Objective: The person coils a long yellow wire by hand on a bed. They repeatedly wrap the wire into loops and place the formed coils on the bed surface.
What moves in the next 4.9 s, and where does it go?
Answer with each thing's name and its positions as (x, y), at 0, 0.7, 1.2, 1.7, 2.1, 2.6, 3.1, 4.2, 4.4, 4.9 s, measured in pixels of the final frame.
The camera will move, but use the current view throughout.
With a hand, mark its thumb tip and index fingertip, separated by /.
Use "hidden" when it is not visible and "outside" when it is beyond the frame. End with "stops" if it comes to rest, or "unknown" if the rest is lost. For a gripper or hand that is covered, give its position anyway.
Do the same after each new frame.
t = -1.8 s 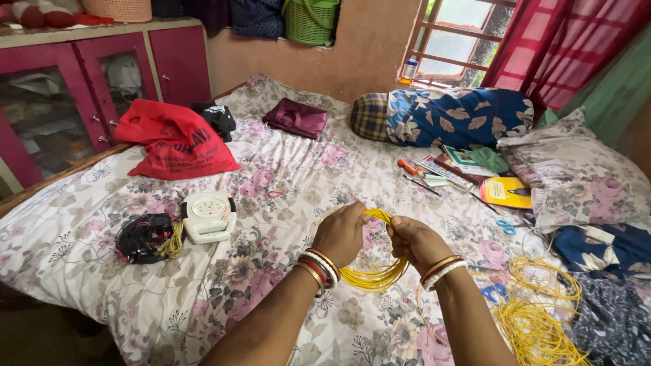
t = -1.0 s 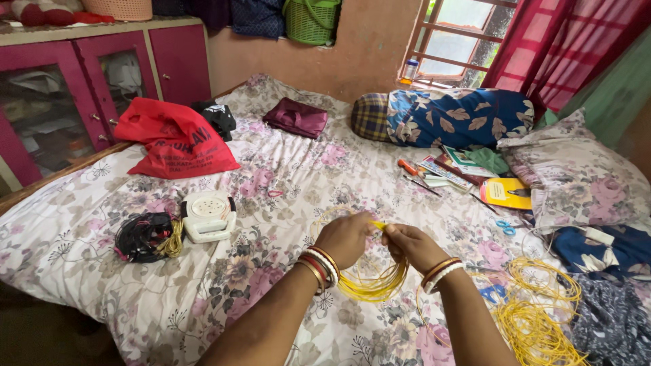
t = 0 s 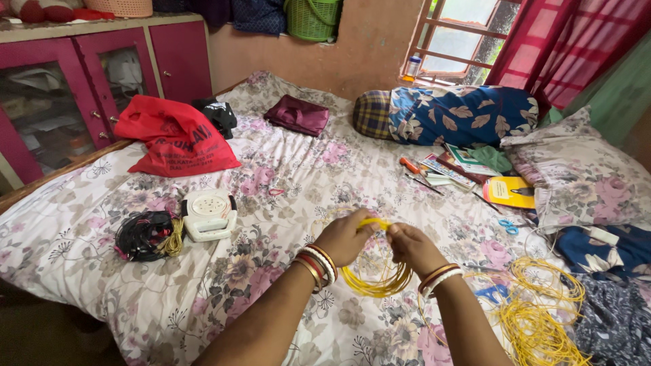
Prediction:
long yellow wire coil: (376, 258) (372, 246) (373, 244) (378, 247) (380, 268) (379, 257) stops
left hand: (374, 227)/(368, 226) (362, 211)/(360, 216) (358, 208)/(358, 213) (363, 212)/(361, 217) (388, 238)/(381, 233) (371, 221)/(370, 220) (368, 219)/(369, 217) (372, 219)/(365, 222) (370, 216)/(365, 218) (373, 219)/(372, 221)
right hand: (392, 226)/(389, 241) (395, 228)/(390, 241) (405, 219)/(394, 234) (403, 222)/(401, 237) (392, 233)/(385, 249) (401, 226)/(394, 243) stops

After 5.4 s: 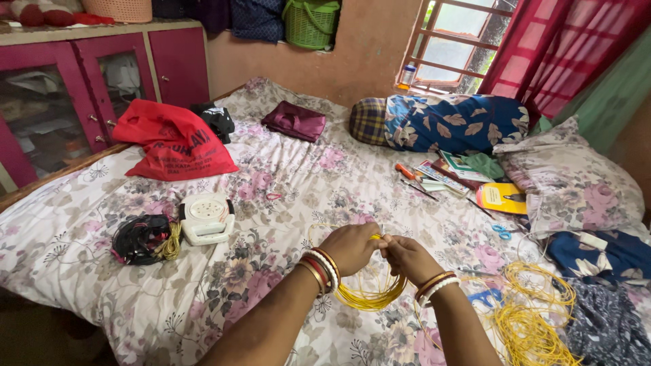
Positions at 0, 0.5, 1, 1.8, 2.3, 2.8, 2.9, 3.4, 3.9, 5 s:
long yellow wire coil: (370, 273) (371, 256) (377, 267) (375, 259) (382, 252) (384, 257) (385, 253) (384, 253) (389, 261) (385, 259)
left hand: (382, 240)/(374, 240) (368, 219)/(363, 222) (381, 235)/(382, 230) (368, 226)/(369, 228) (375, 223)/(371, 217) (388, 223)/(380, 226) (386, 219)/(378, 222) (381, 218)/(373, 222) (388, 231)/(382, 226) (369, 227)/(368, 230)
right hand: (387, 236)/(383, 255) (399, 228)/(395, 244) (397, 234)/(393, 251) (395, 229)/(388, 245) (403, 226)/(400, 241) (398, 222)/(388, 235) (401, 221)/(391, 236) (412, 224)/(399, 239) (412, 231)/(407, 247) (413, 234)/(404, 247)

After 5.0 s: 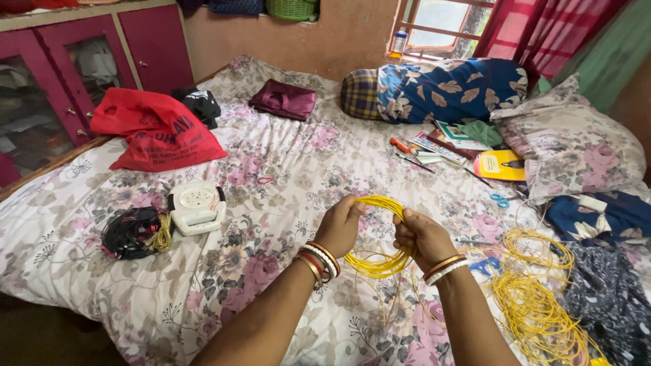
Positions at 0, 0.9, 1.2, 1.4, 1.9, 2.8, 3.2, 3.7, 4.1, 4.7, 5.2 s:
long yellow wire coil: (378, 237) (372, 262) (374, 242) (375, 235) (383, 240) (381, 243) (379, 228) (380, 245) (376, 243) (376, 231) (380, 253)
left hand: (361, 205)/(360, 209) (379, 228)/(371, 231) (365, 208)/(365, 211) (359, 200)/(359, 207) (370, 212)/(368, 207) (372, 211)/(368, 211) (357, 196)/(356, 201) (384, 214)/(381, 213) (373, 209)/(370, 212) (359, 198)/(358, 204) (382, 222)/(379, 213)
right hand: (407, 210)/(398, 223) (388, 223)/(379, 236) (399, 214)/(392, 233) (402, 215)/(393, 230) (404, 215)/(401, 232) (401, 213)/(392, 230) (406, 209)/(397, 222) (390, 216)/(389, 231) (389, 207)/(384, 226) (403, 205)/(394, 219) (389, 220)/(385, 233)

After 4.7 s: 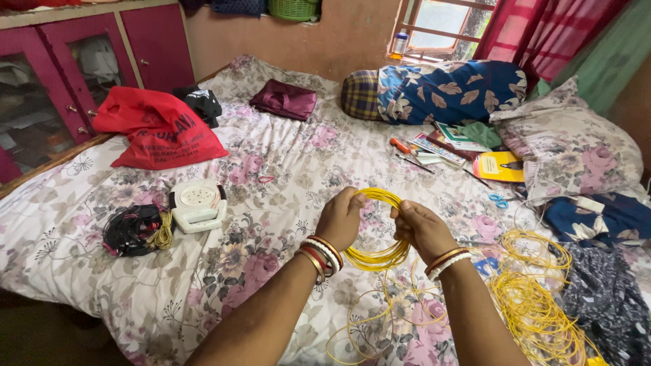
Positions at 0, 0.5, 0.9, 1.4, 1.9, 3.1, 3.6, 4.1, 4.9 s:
long yellow wire coil: (377, 229) (381, 250) (379, 256) (384, 240) (386, 252) (304, 239) (296, 247) stops
left hand: (361, 196)/(360, 202) (383, 219)/(380, 210) (379, 222)/(373, 226) (368, 206)/(366, 211) (388, 225)/(381, 227) (280, 223)/(285, 236) (274, 236)/(277, 243) stops
right hand: (404, 203)/(395, 217) (390, 218)/(386, 231) (388, 219)/(380, 232) (407, 217)/(393, 228) (402, 222)/(395, 237) (367, 272)/(372, 237) (353, 275)/(357, 265) (506, 238)/(517, 232) (342, 223)/(335, 214)

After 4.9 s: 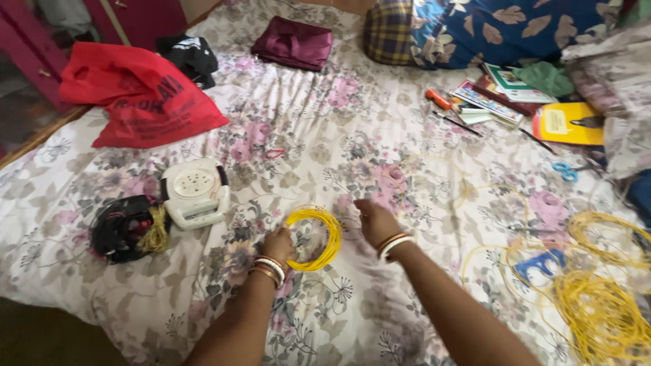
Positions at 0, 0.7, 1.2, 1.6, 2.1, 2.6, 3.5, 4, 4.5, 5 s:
long yellow wire coil: (311, 239) (316, 243) (323, 266) (349, 268) (396, 274) (424, 260) (415, 291) (418, 253) (422, 247) (428, 266)
left hand: (285, 225)/(290, 231) (293, 223)/(296, 233) (309, 238)/(308, 246) (360, 244)/(351, 239) (416, 257)/(419, 240) (439, 213)/(419, 210) (437, 247)/(430, 234) (411, 202)/(404, 202) (412, 194)/(402, 202) (431, 232)/(425, 216)
right hand: (366, 215)/(358, 203) (388, 248)/(412, 230) (419, 294)/(430, 278) (443, 247)/(429, 238) (441, 231)/(414, 253) (490, 231)/(467, 256) (433, 228)/(427, 249) (469, 212)/(439, 227) (471, 204)/(451, 221) (455, 215)/(443, 231)

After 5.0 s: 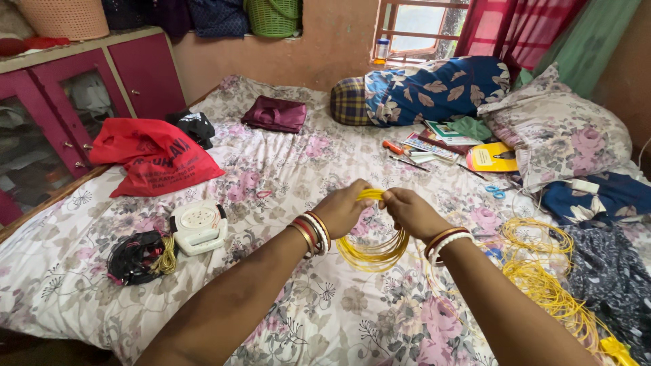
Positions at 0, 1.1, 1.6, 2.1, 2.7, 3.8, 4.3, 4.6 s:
long yellow wire coil: (372, 230) (364, 220) (370, 247) (364, 234) (367, 223) (367, 245) (365, 224) (364, 228)
left hand: (367, 201)/(365, 195) (352, 186)/(350, 190) (378, 217)/(372, 211) (364, 205)/(356, 207) (353, 192)/(352, 195) (373, 217)/(366, 217) (357, 195)/(356, 198) (356, 198)/(355, 200)
right hand: (385, 195)/(381, 210) (387, 197)/(382, 210) (377, 215)/(375, 229) (382, 206)/(382, 226) (398, 199)/(386, 217) (377, 214)/(374, 226) (391, 221)/(379, 228) (401, 210)/(384, 218)

